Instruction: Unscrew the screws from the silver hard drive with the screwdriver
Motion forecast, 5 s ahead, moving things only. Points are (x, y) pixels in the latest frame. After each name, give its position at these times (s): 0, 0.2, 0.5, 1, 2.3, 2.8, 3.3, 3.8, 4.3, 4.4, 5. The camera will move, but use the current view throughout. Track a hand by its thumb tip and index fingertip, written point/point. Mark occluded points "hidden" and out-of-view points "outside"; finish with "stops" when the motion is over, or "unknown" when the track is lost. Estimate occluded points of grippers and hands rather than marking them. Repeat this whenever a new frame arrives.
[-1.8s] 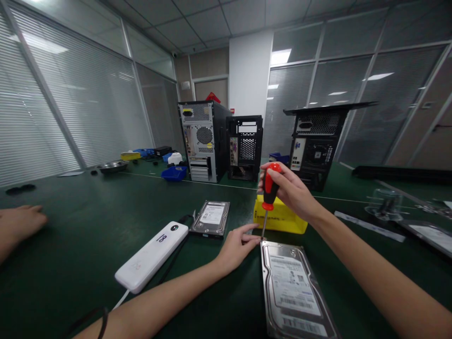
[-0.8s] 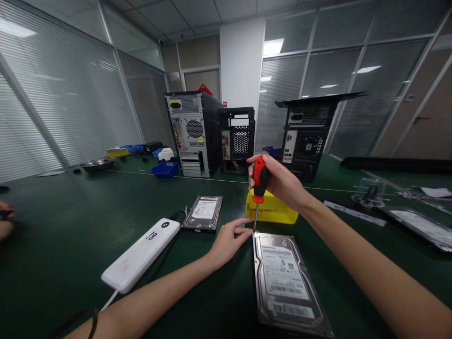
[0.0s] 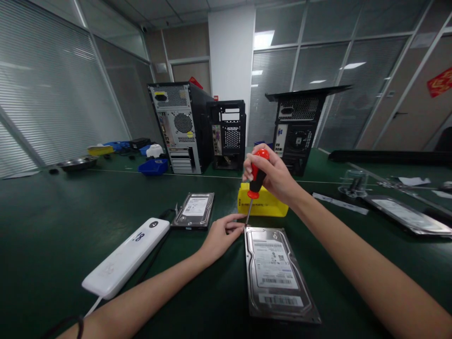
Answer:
left hand: (245, 229)/(246, 217) (245, 228)/(246, 215) (244, 228)/(246, 216) (244, 227)/(246, 217) (245, 226)/(247, 221) (254, 239)/(254, 226) (256, 241)/(252, 229) stops
right hand: (250, 157)/(253, 157) (257, 150)/(241, 155) (248, 158)/(248, 157) (244, 165)/(250, 158) (252, 155)/(246, 159) (247, 161)/(249, 158) (246, 165)/(250, 161) (250, 155)/(241, 162) (254, 153)/(243, 155) stops

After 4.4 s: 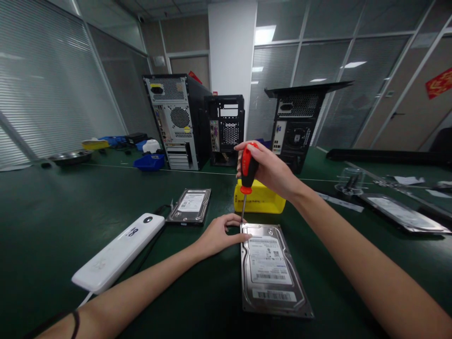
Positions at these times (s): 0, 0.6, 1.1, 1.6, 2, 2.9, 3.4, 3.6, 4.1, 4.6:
right hand: (249, 148)/(239, 149) (249, 148)/(241, 150) (253, 146)/(240, 146) (253, 146)/(242, 145) (251, 151)/(250, 148) (243, 153)/(236, 145) (247, 150)/(235, 145) (240, 153)/(233, 151) (236, 145)/(230, 155) (235, 140)/(224, 141)

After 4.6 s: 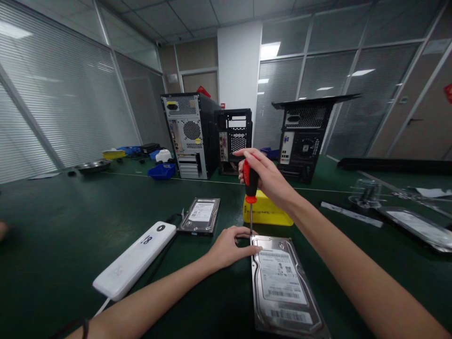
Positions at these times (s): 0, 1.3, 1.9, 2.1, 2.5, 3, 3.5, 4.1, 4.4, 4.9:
red and black screwdriver: (251, 191) (257, 192) stops
right hand: (246, 155)/(235, 155) (259, 153)/(250, 164) (253, 160)/(253, 164) (259, 155)/(251, 163) (256, 162)/(263, 162) (253, 161)/(256, 165) (255, 163)/(260, 166) (253, 161)/(256, 165) (263, 152)/(249, 164) (253, 160)/(257, 169)

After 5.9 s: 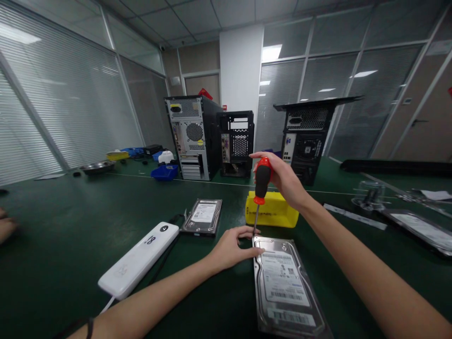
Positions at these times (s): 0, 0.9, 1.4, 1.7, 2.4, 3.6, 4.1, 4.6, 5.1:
right hand: (268, 157)/(252, 160) (265, 160)/(255, 164) (268, 156)/(251, 165) (258, 168)/(265, 168) (257, 166)/(262, 168) (257, 166)/(260, 164) (257, 165)/(262, 167) (255, 168)/(259, 168) (254, 169)/(259, 163)

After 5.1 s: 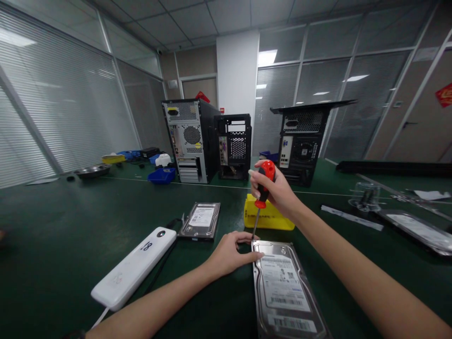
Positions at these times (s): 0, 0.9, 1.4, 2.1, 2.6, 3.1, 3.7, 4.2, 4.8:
red and black screwdriver: (262, 196) (298, 241) (309, 257) stops
right hand: (252, 173)/(257, 167) (294, 240)/(294, 238) (277, 222)/(276, 224) unknown

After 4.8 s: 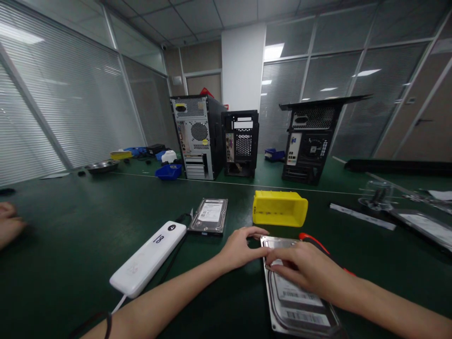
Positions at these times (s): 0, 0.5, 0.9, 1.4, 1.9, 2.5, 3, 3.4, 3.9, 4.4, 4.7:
red and black screwdriver: (326, 252) (326, 252) (326, 252) (326, 252) (326, 252) (326, 252) (326, 252) (326, 252) (326, 252) (339, 220) (288, 199)
left hand: (272, 252)/(269, 235) (272, 253)/(269, 234) (272, 252)/(269, 235) (272, 253)/(269, 235) (273, 253)/(269, 235) (274, 253)/(269, 234) (273, 253)/(269, 235) (274, 253)/(268, 229) (263, 277)/(260, 262) (263, 269)/(267, 263) (263, 268)/(267, 263)
right hand: (273, 265)/(268, 270) (272, 266)/(274, 273) (277, 268)/(276, 273) (277, 267)/(269, 269) (279, 271)/(269, 272) (282, 271)/(273, 274) (281, 277)/(266, 272) (278, 273)/(265, 275) (313, 243)/(309, 234) (330, 207)/(321, 202) (289, 192)/(289, 180)

